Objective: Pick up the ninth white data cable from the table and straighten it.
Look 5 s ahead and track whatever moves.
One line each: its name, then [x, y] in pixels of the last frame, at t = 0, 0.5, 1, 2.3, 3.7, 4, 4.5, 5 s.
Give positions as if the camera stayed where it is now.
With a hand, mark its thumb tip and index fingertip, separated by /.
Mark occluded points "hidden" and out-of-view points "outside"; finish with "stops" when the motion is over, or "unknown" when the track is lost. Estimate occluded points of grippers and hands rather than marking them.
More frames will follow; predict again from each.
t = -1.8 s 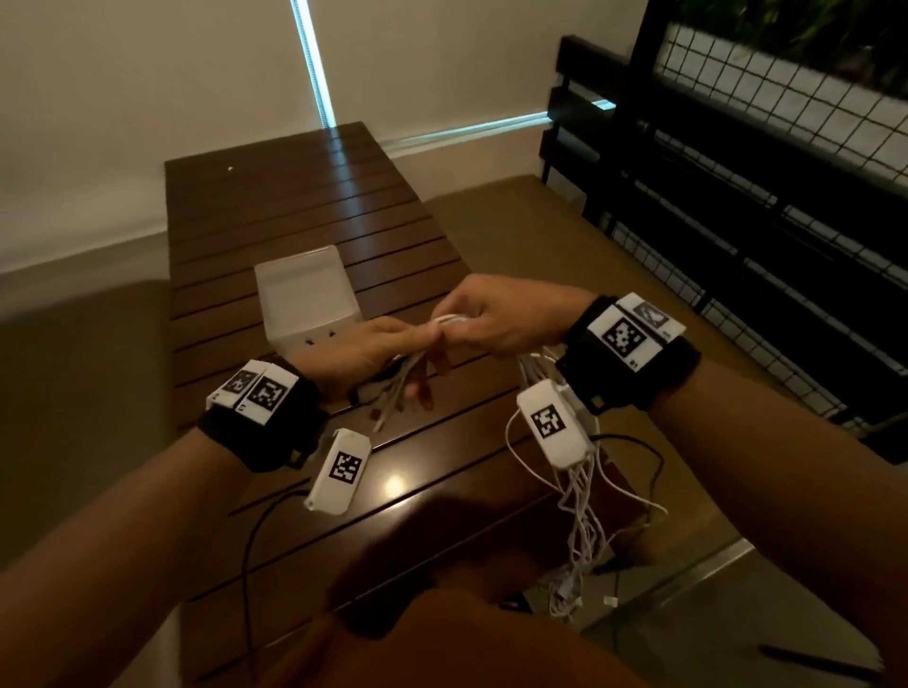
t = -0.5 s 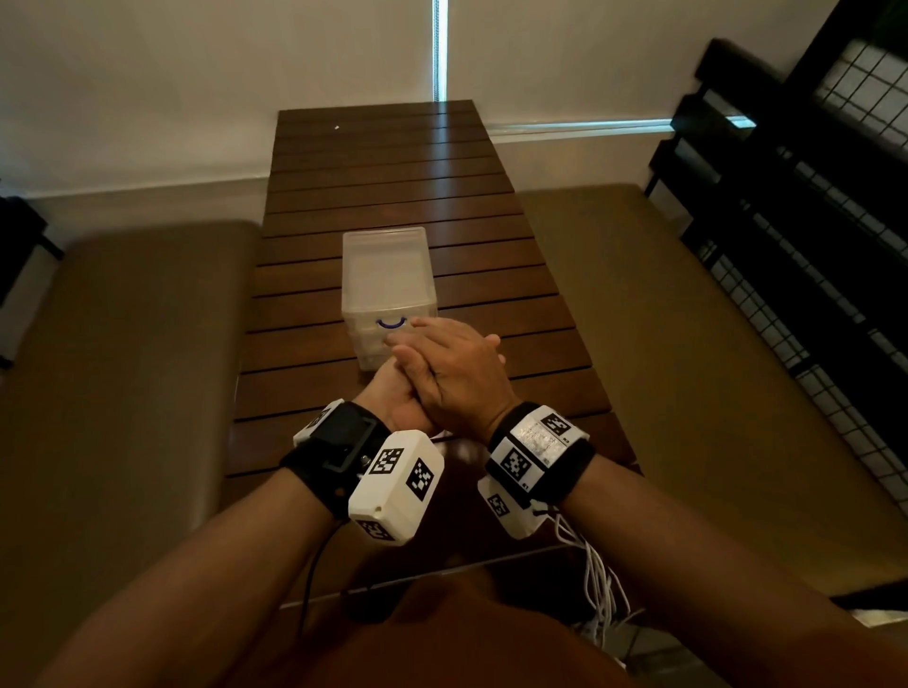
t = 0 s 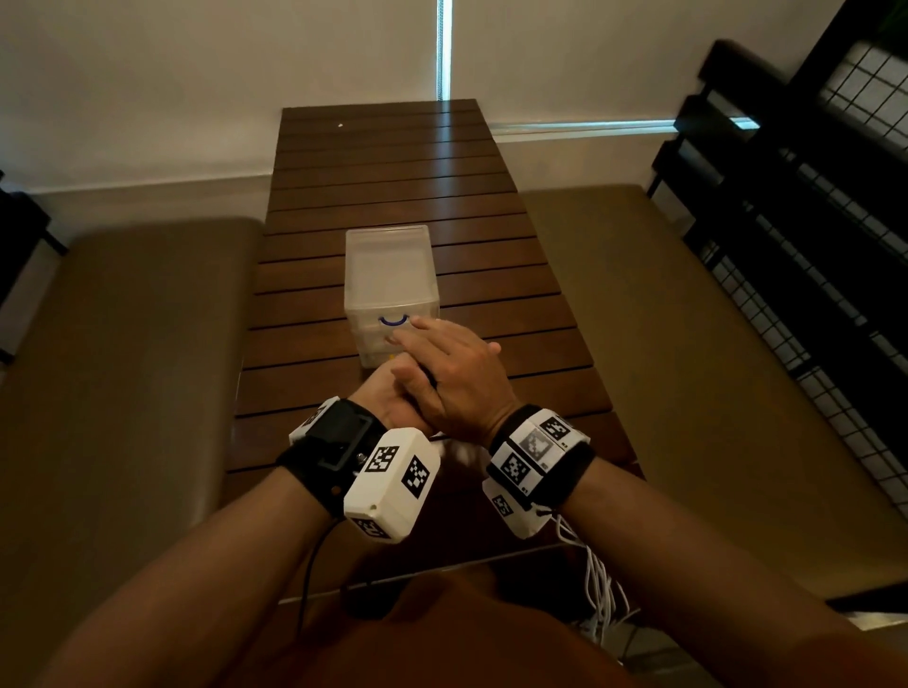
bundle of white data cables with a black one: [457, 443] [434, 388] [443, 339] [440, 314] [466, 403] [469, 393] [383, 336] [420, 390]
left hand: [453, 357]/[462, 349] [449, 348]/[466, 358] [447, 340]/[431, 362] [462, 370]/[478, 338] [502, 410]/[519, 408] [499, 394]/[495, 401] [369, 263]/[372, 301] [444, 359]/[429, 390]
right hand: [405, 349]/[397, 330] [430, 323]/[406, 308] [456, 355]/[456, 368] [452, 291]/[442, 307] [463, 246]/[465, 307] [448, 252]/[451, 308] [413, 424]/[431, 436] [436, 399]/[425, 389]

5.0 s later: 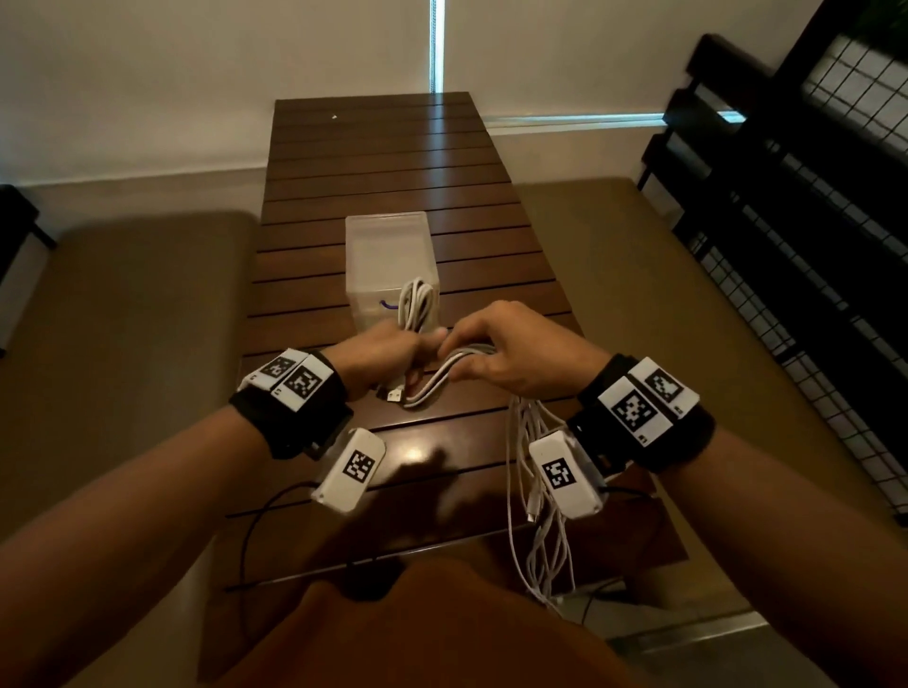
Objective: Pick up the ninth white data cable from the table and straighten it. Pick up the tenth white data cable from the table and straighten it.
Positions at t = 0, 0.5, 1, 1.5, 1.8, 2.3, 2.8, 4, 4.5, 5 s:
bundle of white data cables with a black one: [426, 362] [434, 343] [430, 331] [461, 344] [487, 368] [489, 397] [494, 351] [415, 324] [363, 281] [422, 296]
left hand: [447, 334]/[434, 362] [458, 399]/[464, 385] [469, 357]/[462, 360] [490, 369]/[490, 378] [526, 416]/[520, 420] [523, 407]/[525, 380] [520, 391]/[510, 402] [443, 273]/[426, 313] [365, 214]/[363, 259] [422, 231]/[426, 274]
right hand: [442, 368]/[431, 360] [443, 353]/[459, 321] [447, 332]/[470, 348] [462, 288]/[475, 299] [444, 321]/[443, 311] [448, 289]/[488, 288] [462, 239]/[453, 271] [420, 396]/[410, 379] [476, 412]/[484, 412] [537, 396]/[538, 358]

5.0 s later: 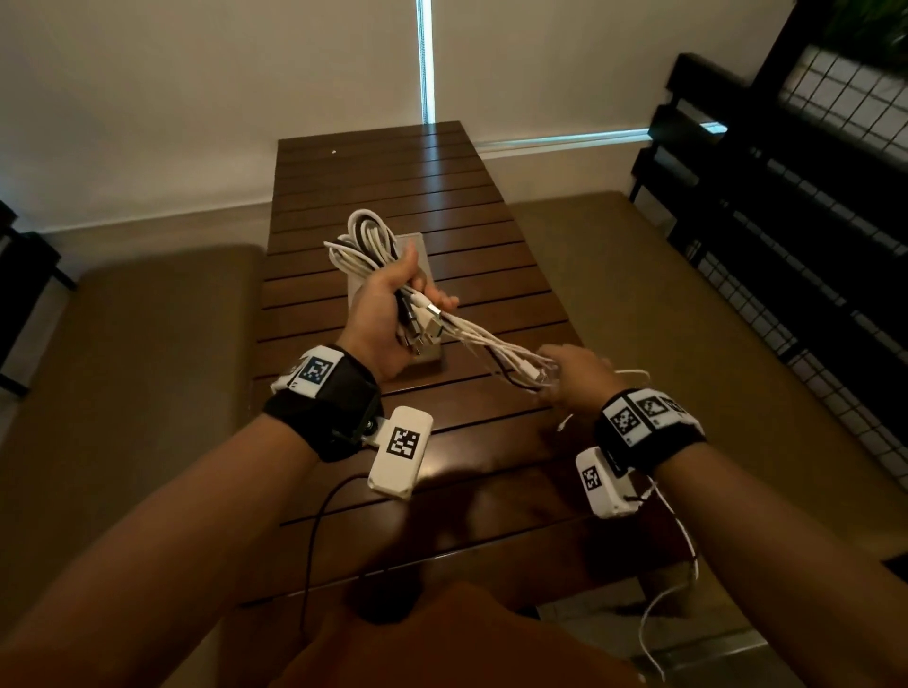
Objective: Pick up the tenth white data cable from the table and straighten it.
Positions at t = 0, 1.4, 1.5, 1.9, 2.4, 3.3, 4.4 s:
bundle of white data cables with a black one: [418, 309] [338, 314] [330, 318] [311, 339] [358, 325] [360, 304] [343, 302]
left hand: [414, 248]/[418, 286] [309, 253]/[323, 284] [300, 258]/[315, 289] [280, 272]/[297, 307] [331, 265]/[350, 297] [341, 229]/[355, 268] [320, 226]/[336, 266]
right hand: [535, 401]/[535, 364] [542, 370]/[542, 354] [538, 359]/[524, 354] [510, 433]/[520, 398] [456, 342]/[448, 350] [551, 345]/[523, 306] [519, 380]/[528, 378]

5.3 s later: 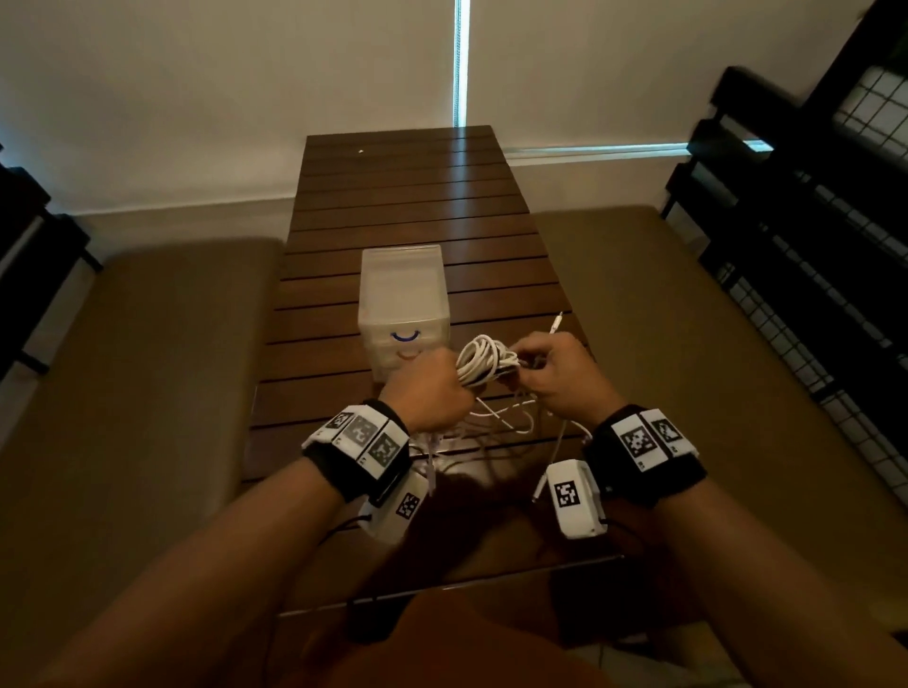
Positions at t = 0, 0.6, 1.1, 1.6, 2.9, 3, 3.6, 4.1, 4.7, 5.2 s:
bundle of white data cables with a black one: [480, 365] [432, 344] [380, 308] [431, 296] [441, 301] [430, 298] [441, 322] [412, 291] [414, 307] [431, 337]
left hand: [486, 386]/[469, 388] [450, 365]/[442, 375] [417, 273]/[430, 283] [470, 266]/[491, 261] [458, 236]/[462, 280] [437, 227]/[444, 272] [460, 256]/[452, 299] [405, 213]/[409, 262] [439, 282]/[435, 302] [452, 336]/[447, 357]
right hand: [496, 375]/[496, 366] [614, 390]/[606, 367] [601, 436]/[614, 446] [462, 436]/[445, 419] [441, 394]/[434, 327] [432, 366]/[437, 359] [449, 369]/[434, 347] [430, 392]/[424, 359] [452, 366]/[455, 365] [440, 366]/[437, 332]

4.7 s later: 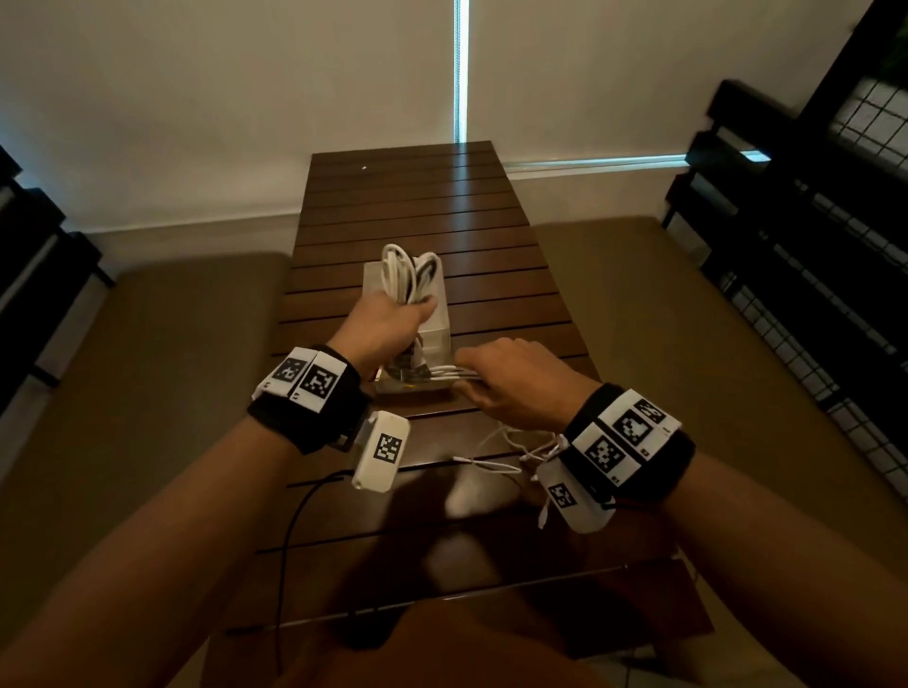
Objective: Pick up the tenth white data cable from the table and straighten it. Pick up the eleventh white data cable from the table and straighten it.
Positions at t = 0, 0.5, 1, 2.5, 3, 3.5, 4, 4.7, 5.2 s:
bundle of white data cables with a black one: [411, 319] [428, 348] [426, 367] [446, 381] [485, 396] [476, 374] [466, 363] [475, 404] [474, 406]
left hand: [436, 294]/[432, 314] [449, 347]/[444, 367] [438, 373]/[439, 393] [483, 411]/[471, 425] [517, 451]/[510, 454] [511, 411]/[524, 370] [500, 399]/[521, 391] [522, 448]/[544, 413] [516, 427]/[535, 398]
right hand: [449, 376]/[452, 375] [436, 376]/[433, 342] [443, 390]/[414, 365] [451, 376]/[454, 316] [450, 362]/[460, 352] [456, 332]/[470, 325] [451, 274]/[423, 272] [420, 302]/[426, 303] [429, 285]/[439, 297]

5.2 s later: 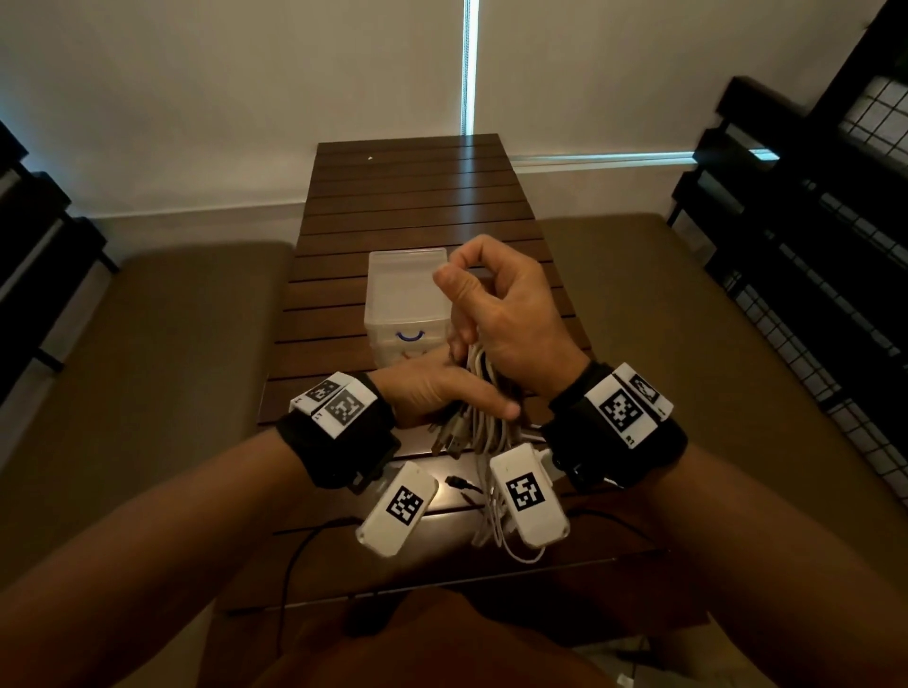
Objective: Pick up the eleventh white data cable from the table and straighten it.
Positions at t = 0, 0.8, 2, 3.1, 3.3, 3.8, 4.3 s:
bundle of white data cables with a black one: [480, 390] [425, 308] [410, 330] [451, 357] [450, 361] [440, 355] [427, 333]
left hand: [520, 413]/[540, 384] [441, 265]/[460, 277] [423, 302]/[424, 314] [492, 326]/[495, 351] [486, 332]/[491, 351] [480, 340]/[464, 366] [451, 323]/[457, 336]
right hand: [437, 269]/[447, 281] [485, 397]/[484, 406] [465, 377]/[485, 385] [466, 366]/[467, 371] [463, 371]/[471, 359] [450, 361]/[472, 316] [471, 322]/[470, 355]

